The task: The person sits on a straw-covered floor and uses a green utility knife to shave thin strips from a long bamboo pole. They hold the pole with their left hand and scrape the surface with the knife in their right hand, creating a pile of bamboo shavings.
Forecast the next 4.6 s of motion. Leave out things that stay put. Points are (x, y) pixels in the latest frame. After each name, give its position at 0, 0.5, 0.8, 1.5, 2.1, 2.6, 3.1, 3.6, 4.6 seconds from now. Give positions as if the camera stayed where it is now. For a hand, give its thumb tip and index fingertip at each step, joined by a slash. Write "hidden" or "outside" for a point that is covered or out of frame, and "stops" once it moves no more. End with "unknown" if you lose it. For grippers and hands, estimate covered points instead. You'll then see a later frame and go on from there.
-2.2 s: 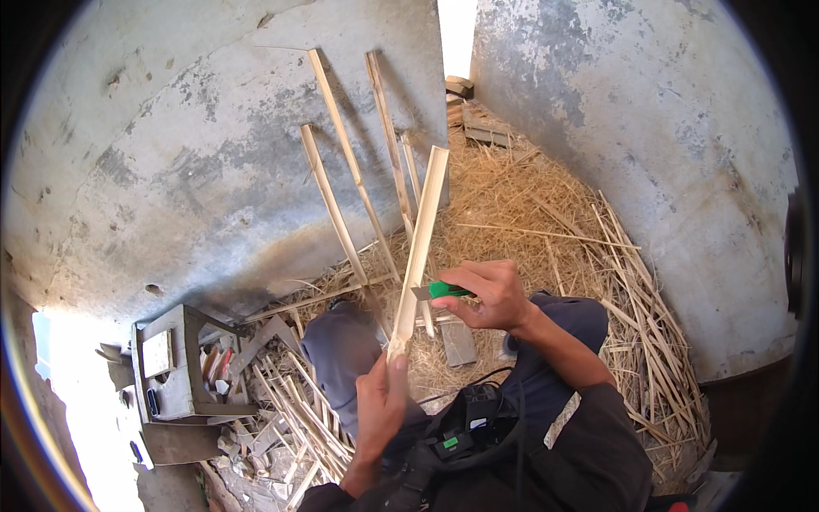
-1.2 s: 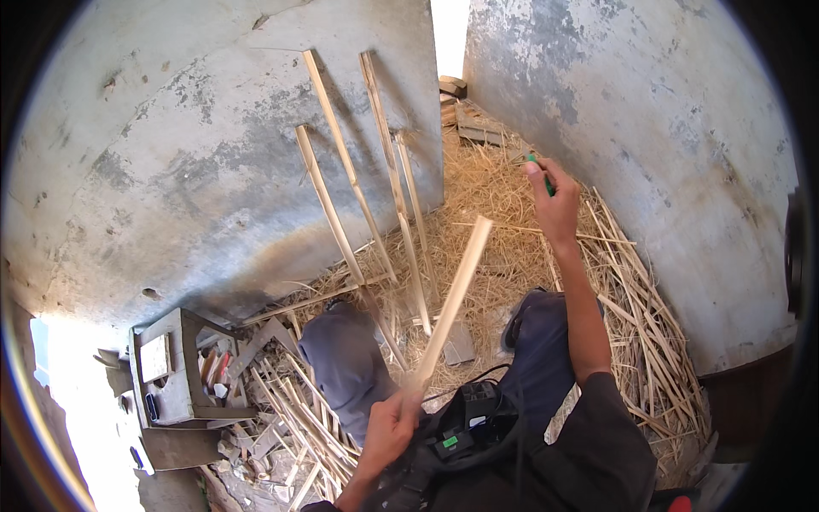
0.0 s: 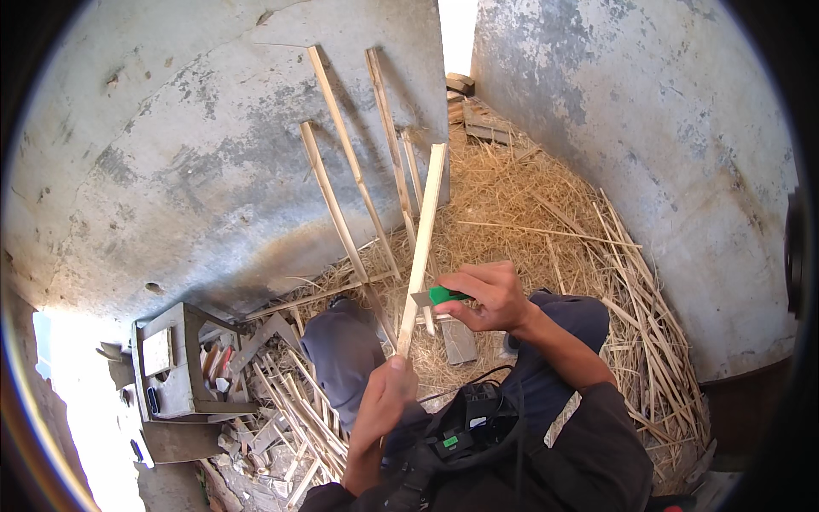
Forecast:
split bamboo strip: (418, 266) (428, 290) (423, 275) (429, 271) (477, 316) (414, 269) (423, 265) (461, 304) (430, 287)
green utility knife: (445, 296) (531, 198) (459, 297) (450, 300) (536, 192) (453, 284) (447, 298) (536, 189) (475, 255)
left hand: (394, 354)/(405, 385) (400, 382)/(403, 409) (395, 369)/(402, 395) (399, 361)/(404, 390) (421, 399)/(421, 420) (398, 357)/(402, 364) (405, 362)/(413, 360) (416, 390)/(420, 402) (404, 377)/(407, 404)
right hand: (434, 312)/(441, 284) (512, 201)/(513, 199) (445, 311)/(454, 287) (439, 317)/(450, 290) (519, 194)/(518, 193) (442, 296)/(449, 274) (435, 315)/(444, 288) (517, 192)/(519, 189) (463, 265)/(467, 243)

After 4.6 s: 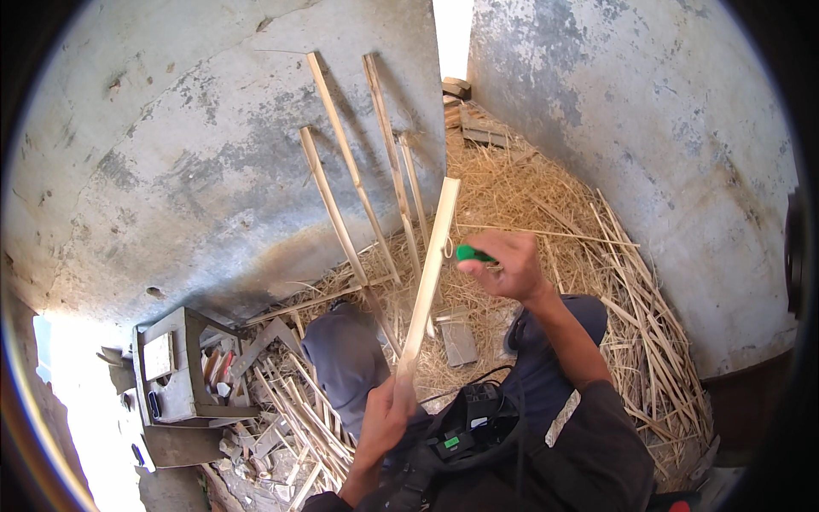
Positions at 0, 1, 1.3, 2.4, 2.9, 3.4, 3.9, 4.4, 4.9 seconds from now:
split bamboo strip: (427, 287) (411, 275) (426, 267) (438, 289) (445, 272) (446, 274) (456, 295) (461, 295) (460, 315)
green utility knife: (471, 253) (482, 274) (464, 317) (512, 284) (460, 328) (465, 318) (514, 259) (512, 261) (581, 195)
left hand: (404, 376)/(408, 403) (396, 355)/(401, 363) (406, 354)/(411, 361) (411, 382)/(421, 395) (417, 373)/(424, 368) (419, 372)/(424, 368) (422, 381)/(424, 376) (425, 384)/(426, 375) (413, 401)/(418, 394)
right hand: (459, 264)/(463, 243) (473, 297)/(479, 262) (454, 328)/(456, 303) (496, 291)/(502, 270) (448, 341)/(456, 317) (450, 330)/(459, 308) (497, 261)/(504, 248) (496, 267)/(505, 249) (569, 198)/(563, 198)

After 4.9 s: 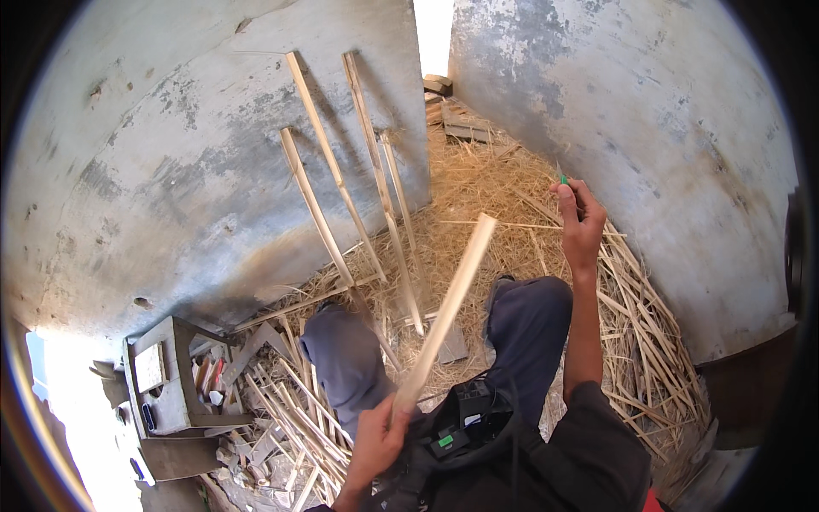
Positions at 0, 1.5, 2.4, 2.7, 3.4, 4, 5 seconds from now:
split bamboo strip: (448, 312) (447, 293) (438, 276) (434, 280) (440, 289) (439, 277) (435, 285)
green utility knife: (567, 187) (525, 258) (453, 328) (453, 322) (511, 259) (454, 322) (490, 271)
left hand: (405, 401)/(410, 394) (415, 388)/(411, 412) (410, 377)/(415, 397) (409, 377)/(413, 395) (407, 385)/(405, 411) (413, 376)/(417, 368) (407, 383)/(409, 388)
right hand: (554, 190)/(549, 191) (502, 265)/(509, 248) (440, 341)/(447, 313) (440, 336)/(448, 307) (492, 266)/(497, 250) (441, 338)/(452, 311) (478, 277)/(484, 260)

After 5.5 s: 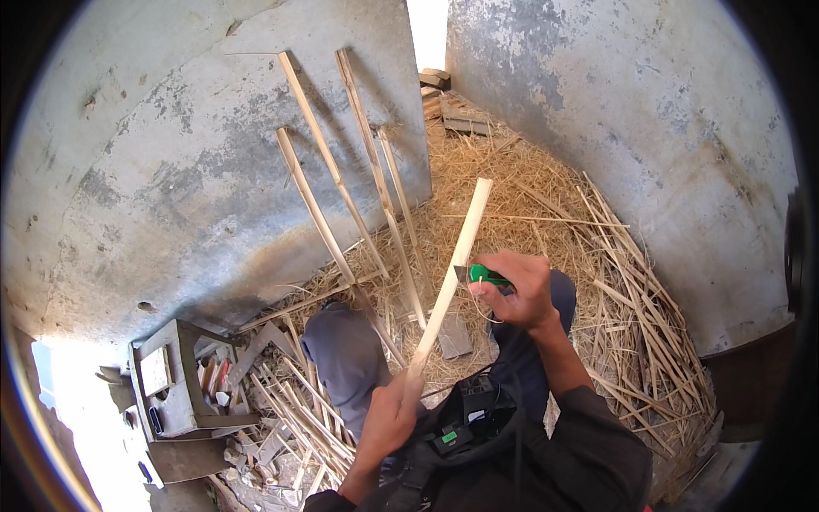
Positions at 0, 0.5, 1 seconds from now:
split bamboo strip: (449, 285) (442, 302) (385, 288)
green utility knife: (486, 275) (532, 200) (481, 269)
left hand: (418, 380)/(420, 378) (411, 388)/(412, 402) (357, 360)/(375, 404)
right hand: (466, 286)/(477, 265) (512, 200)/(521, 196) (490, 294)/(476, 262)

